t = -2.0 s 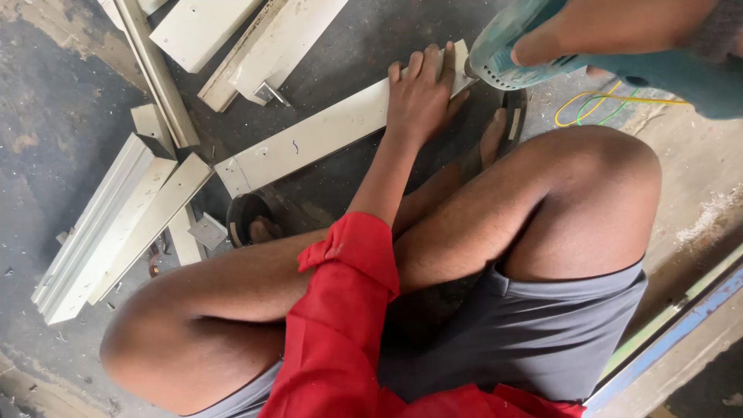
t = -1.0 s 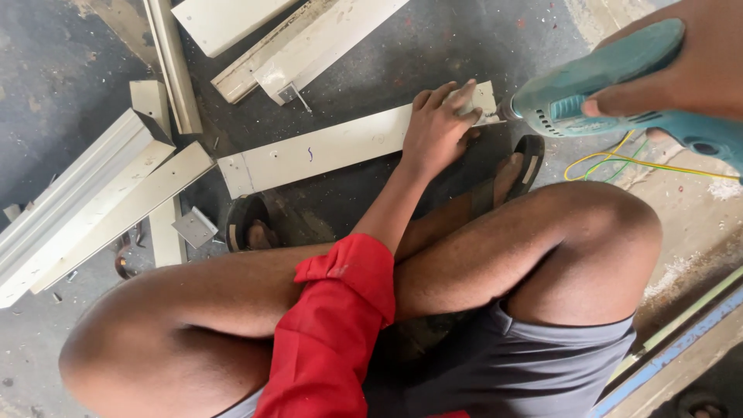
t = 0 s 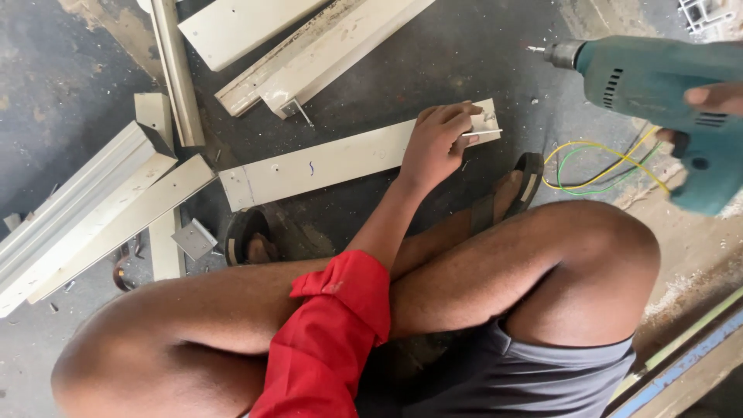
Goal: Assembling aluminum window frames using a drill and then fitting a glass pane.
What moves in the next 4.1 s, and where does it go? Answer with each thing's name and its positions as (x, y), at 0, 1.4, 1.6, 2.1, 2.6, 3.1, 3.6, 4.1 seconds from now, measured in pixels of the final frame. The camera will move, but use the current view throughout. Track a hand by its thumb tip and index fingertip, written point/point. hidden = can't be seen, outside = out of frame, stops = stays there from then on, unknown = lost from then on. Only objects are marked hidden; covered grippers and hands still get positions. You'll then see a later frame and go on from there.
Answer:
teal electric drill: (662, 93) (568, 97) stops
white aluminum profile with blue mark: (360, 154) (360, 154) (360, 154) (360, 154) (360, 154) (322, 158) (38, 240) (53, 251)
small metal angle bracket: (479, 130) (443, 186) (434, 196) (444, 217) (143, 200) (27, 279) outside outside
left hand: (468, 135)/(467, 128) (425, 187)/(443, 158) (419, 183)/(431, 163) (403, 167)/(428, 169) (140, 143)/(167, 159) (56, 217)/(46, 228) outside (163, 202)/(65, 124)
right hand: (683, 100)/(649, 108) (458, 140)/(421, 145) (447, 152)/(419, 162) (421, 219)/(420, 197) (360, 172)/(363, 125) (364, 162)/(346, 113) (136, 220)/(74, 181) (458, 97)/(471, 68)

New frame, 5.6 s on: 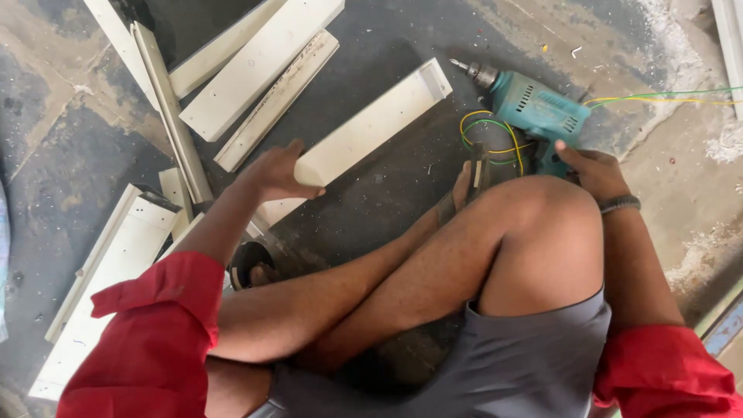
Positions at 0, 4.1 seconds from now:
glossy white aluminum profile: (354, 139) (338, 163)
small metal angle bracket: (434, 80) (452, 159)
left hand: (321, 195)/(300, 150) (455, 136)/(464, 130)
right hand: (560, 148)/(565, 165) (632, 162)/(628, 113)

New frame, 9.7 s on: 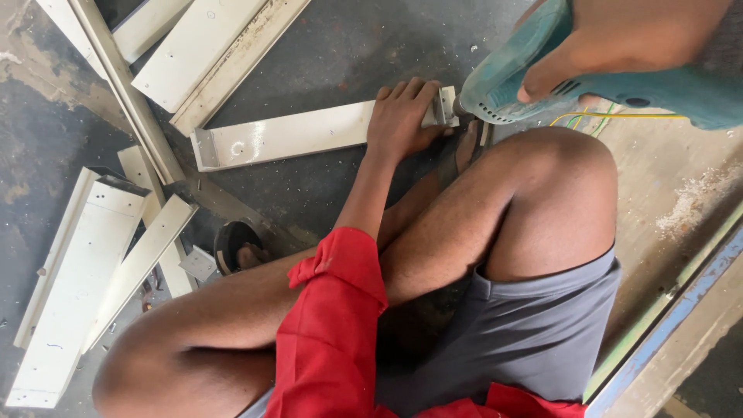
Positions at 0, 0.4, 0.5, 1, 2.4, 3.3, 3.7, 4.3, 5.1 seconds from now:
teal electric drill: hidden (608, 32) (566, 60) (526, 94) (518, 101) stops
glossy white aluminum profile: (325, 129) (329, 127) (329, 137) (329, 137) (329, 137) (329, 137) (329, 137) (352, 127) (243, 5)
small metal angle bracket: (443, 107) (435, 103) (425, 100) (410, 113) (386, 139) hidden hidden (148, 198) (38, 253)
small metal angle bracket: (204, 150) (204, 150) (204, 150) (204, 150) (204, 150) (204, 150) (204, 150) (234, 146) (340, 121)
left hand: (448, 132)/(435, 85) (450, 122)/(429, 81) (443, 119)/(425, 77) (424, 138)/(419, 87) (391, 177)/(376, 120) (373, 161)/(373, 162) (344, 139)/(374, 153) (125, 179)/(134, 176) (311, 83)/(217, 37)

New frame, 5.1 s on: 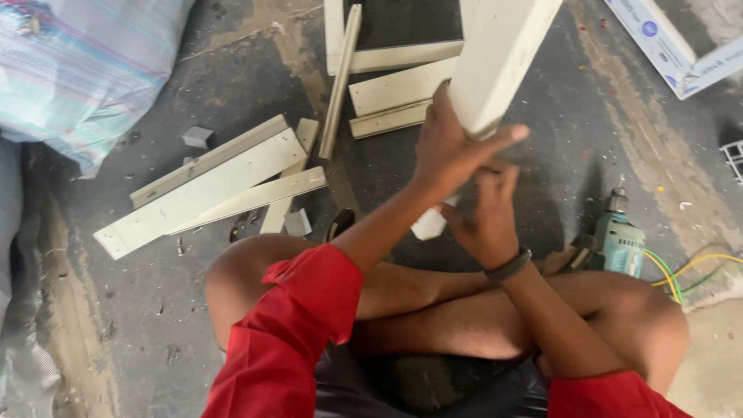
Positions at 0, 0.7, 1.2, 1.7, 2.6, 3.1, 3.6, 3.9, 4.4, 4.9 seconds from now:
teal electric drill: (620, 244) (620, 244) (736, 277) (684, 234) (684, 221) (622, 194) (609, 189) (607, 182) (661, 220) (657, 219)
glossy white aluminum profile: (493, 75) (454, 192) (451, 200) stops
small metal angle bracket: (461, 182) (547, 211) (549, 218) (555, 223) (555, 223) (560, 223) stops
left hand: (511, 143)/(459, 83) (438, 222)/(454, 175) (551, 250)/(568, 182) (561, 244)/(564, 202) (555, 246)/(563, 203) (559, 246)/(566, 199) (556, 243)/(558, 192) (556, 243)/(560, 192) (554, 243)/(557, 203) (553, 243)/(556, 199)
right hand: (444, 203)/(471, 160) (624, 310)/(650, 292) (711, 311)/(734, 308) (681, 246)/(675, 269) (675, 233)/(665, 222) (638, 228)/(641, 185) (610, 210)/(632, 184) (604, 203)/(633, 192) (634, 197)/(635, 215) (632, 208)/(653, 215)

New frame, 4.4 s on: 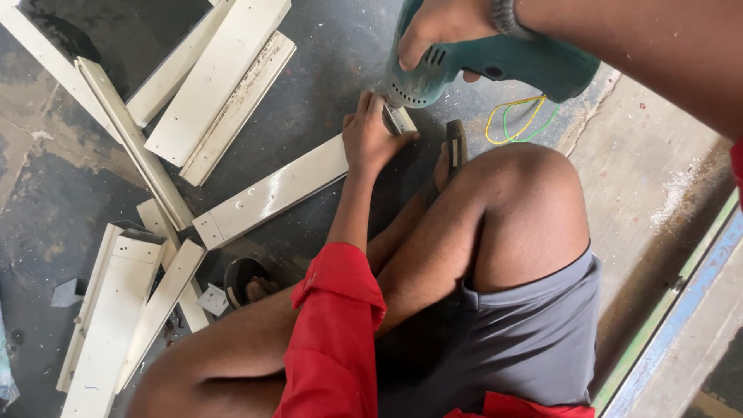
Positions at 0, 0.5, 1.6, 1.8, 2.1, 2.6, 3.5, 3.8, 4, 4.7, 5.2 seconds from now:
teal electric drill: (459, 56) (451, 60) (512, 53) (518, 50) (519, 56) (539, 73) (501, 69) (494, 71) (494, 71) (459, 64) (446, 65)
left hand: (416, 135)/(387, 101) (416, 135)/(385, 96) (400, 108)/(387, 78) (393, 100)/(389, 84) (382, 92)/(381, 85) (394, 95)/(399, 77) (408, 140)/(380, 90) (411, 132)/(383, 98) stops
right hand: (406, 64)/(427, 76) (405, 82)/(432, 69) (465, 57)/(476, 64) (493, 51)/(493, 44) (496, 58)/(501, 46) (517, 79)/(530, 50) (456, 87)/(476, 73) (446, 87)/(466, 79) (452, 85)/(476, 85) (460, 106)/(444, 56) (421, 91)/(447, 73)

